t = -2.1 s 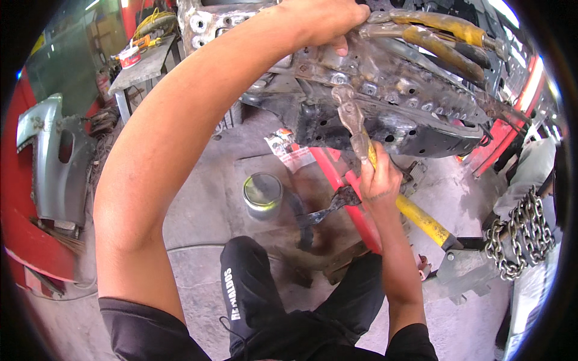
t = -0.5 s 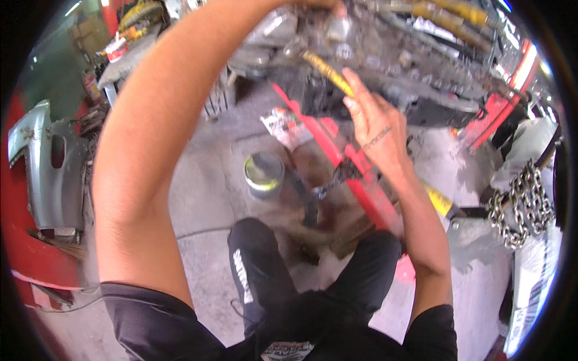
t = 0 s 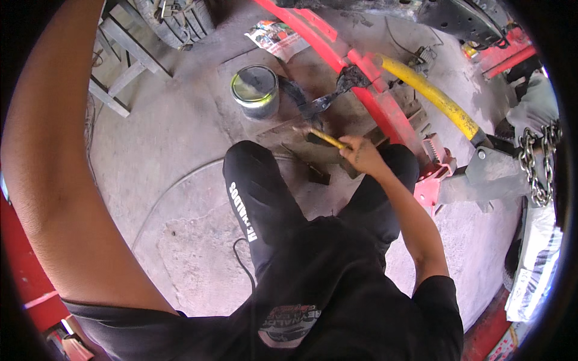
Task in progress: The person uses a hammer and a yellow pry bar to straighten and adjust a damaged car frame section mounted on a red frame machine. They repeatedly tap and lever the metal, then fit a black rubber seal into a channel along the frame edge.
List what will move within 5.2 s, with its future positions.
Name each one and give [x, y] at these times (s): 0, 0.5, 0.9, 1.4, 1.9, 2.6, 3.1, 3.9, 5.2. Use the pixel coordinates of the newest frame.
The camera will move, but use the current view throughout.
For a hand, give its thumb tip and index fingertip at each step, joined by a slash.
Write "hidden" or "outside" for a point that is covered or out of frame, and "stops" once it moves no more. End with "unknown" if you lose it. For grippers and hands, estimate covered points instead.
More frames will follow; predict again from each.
yellow-handled hammer: [328, 139] [313, 162] stops
black metal bracket with long arm: [323, 102] [323, 102] [326, 105] [402, 84] [490, 89] [546, 118] [531, 85] [422, 3] outside
right hand: [342, 151]/[342, 141] [323, 136]/[324, 126] [329, 101]/[331, 103] [353, 104]/[348, 102] [384, 104]/[376, 106] [393, 111]/[381, 110] [394, 79]/[384, 72] [351, 40]/[347, 39] [364, 12]/[363, 7]

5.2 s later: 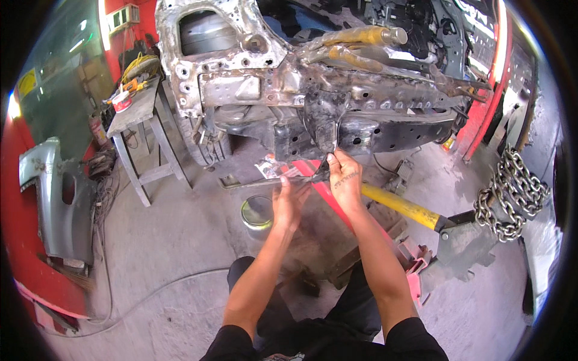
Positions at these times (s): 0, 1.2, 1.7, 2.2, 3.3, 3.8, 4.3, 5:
black metal bracket with long arm: [325, 143] [340, 138] [341, 137] [337, 135] [312, 142] [306, 138] stops
left hand: [282, 177]/[289, 177] [294, 183]/[291, 184] [296, 184]/[286, 187] [296, 187]/[292, 189] [272, 176]/[270, 179] [272, 172]/[273, 173] [290, 135]/[275, 120] [307, 122]/[284, 98]
right hand: [330, 157]/[331, 152] [339, 151]/[352, 128] [338, 151]/[350, 127] [334, 149]/[346, 126] [315, 154]/[332, 125] [312, 154]/[332, 124] [310, 157]/[329, 127] [309, 172]/[312, 174]

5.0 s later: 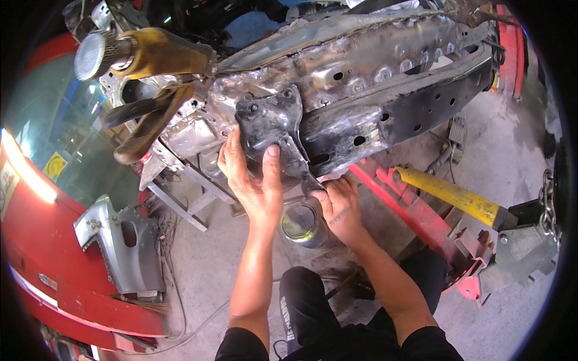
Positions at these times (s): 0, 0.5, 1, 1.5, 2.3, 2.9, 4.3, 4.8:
left hand: [274, 147]/[238, 129] [273, 146]/[233, 129] [279, 161]/[237, 135] [270, 160]/[231, 139] [273, 158]/[232, 140] [280, 156]/[232, 135] [285, 157]/[239, 133] [285, 158]/[239, 131]

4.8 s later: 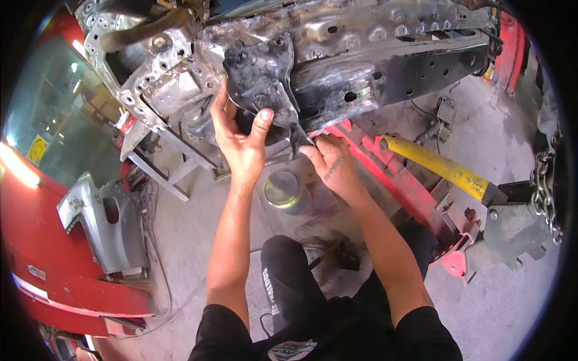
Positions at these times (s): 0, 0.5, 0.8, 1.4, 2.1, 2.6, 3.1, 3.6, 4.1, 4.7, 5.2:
black metal bracket with long arm: [284, 116] [289, 115] [289, 117] [291, 116] [283, 101] [288, 101] [283, 102] [289, 104] [288, 102] [304, 104] [311, 100]
left hand: [273, 109]/[225, 82] [278, 108]/[231, 79] [277, 110]/[231, 79] [281, 112]/[233, 80] [292, 112]/[245, 77] [281, 149]/[259, 128] [316, 177]/[319, 171] [300, 166]/[290, 149] [310, 141]/[307, 137] [318, 135]/[313, 143] [322, 138]/[318, 140]
right hand: [304, 148]/[312, 145] [328, 152]/[326, 142] [334, 150]/[332, 141] [309, 146]/[318, 145] [294, 96]/[278, 61] [297, 99]/[276, 60] [292, 99]/[271, 59] [288, 102]/[271, 61] [286, 104]/[272, 62] [299, 103]/[283, 59] [306, 99]/[284, 52]

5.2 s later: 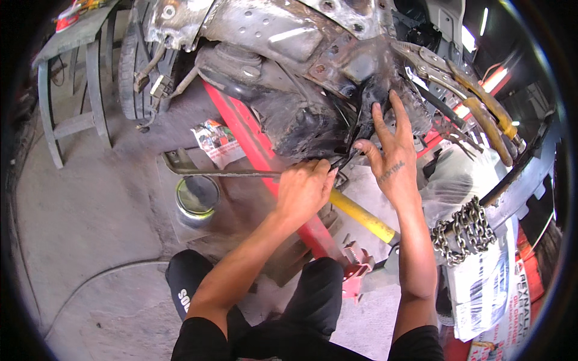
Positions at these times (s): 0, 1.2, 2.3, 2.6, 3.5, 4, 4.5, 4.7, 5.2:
black metal bracket with long arm: [356, 144] [355, 136] [324, 133] [320, 130] [319, 131] [317, 131] [326, 132] [326, 128] [323, 128]
left hand: [332, 173]/[324, 172] [358, 124]/[343, 101] [348, 112]/[326, 89] [339, 109]/[319, 85] [346, 111]/[319, 81] [353, 108]/[331, 84] [344, 104]/[319, 71] [335, 100]/[315, 75] [337, 102]/[312, 77]
right hand: [361, 144]/[378, 105] [357, 145]/[374, 107] [310, 170]/[306, 171] [305, 167]/[307, 177] [303, 167]/[305, 179] [299, 172]/[299, 171] [331, 155]/[319, 142] [334, 149]/[322, 152] [327, 145]/[313, 150]

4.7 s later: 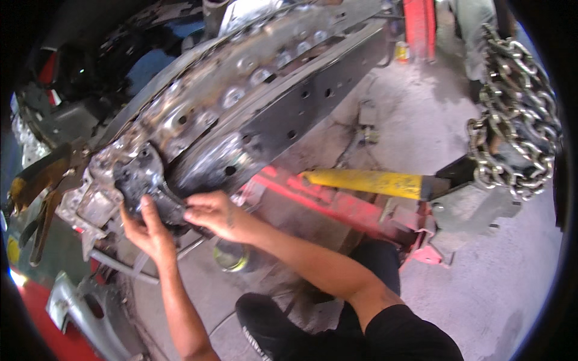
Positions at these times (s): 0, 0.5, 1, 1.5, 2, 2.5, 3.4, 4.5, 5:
black metal bracket with long arm: [169, 206] [170, 206] [165, 202] [166, 207] [174, 206] [175, 207] [179, 200] [204, 174] [200, 176]
left hand: [143, 196]/[132, 190] [144, 196]/[134, 190] [141, 193]/[121, 193] [139, 194]/[119, 193] [145, 193]/[137, 186] [147, 193]/[139, 186] [143, 208]/[146, 204] [328, 273]/[328, 272] [332, 276]/[334, 274]
right hand: [185, 214]/[187, 219] [183, 213]/[185, 221] [179, 211]/[187, 222] [188, 219]/[194, 221] [193, 216]/[184, 202] [229, 211]/[216, 201] [190, 191]/[205, 177] [200, 179]/[206, 167] [197, 183]/[208, 175]

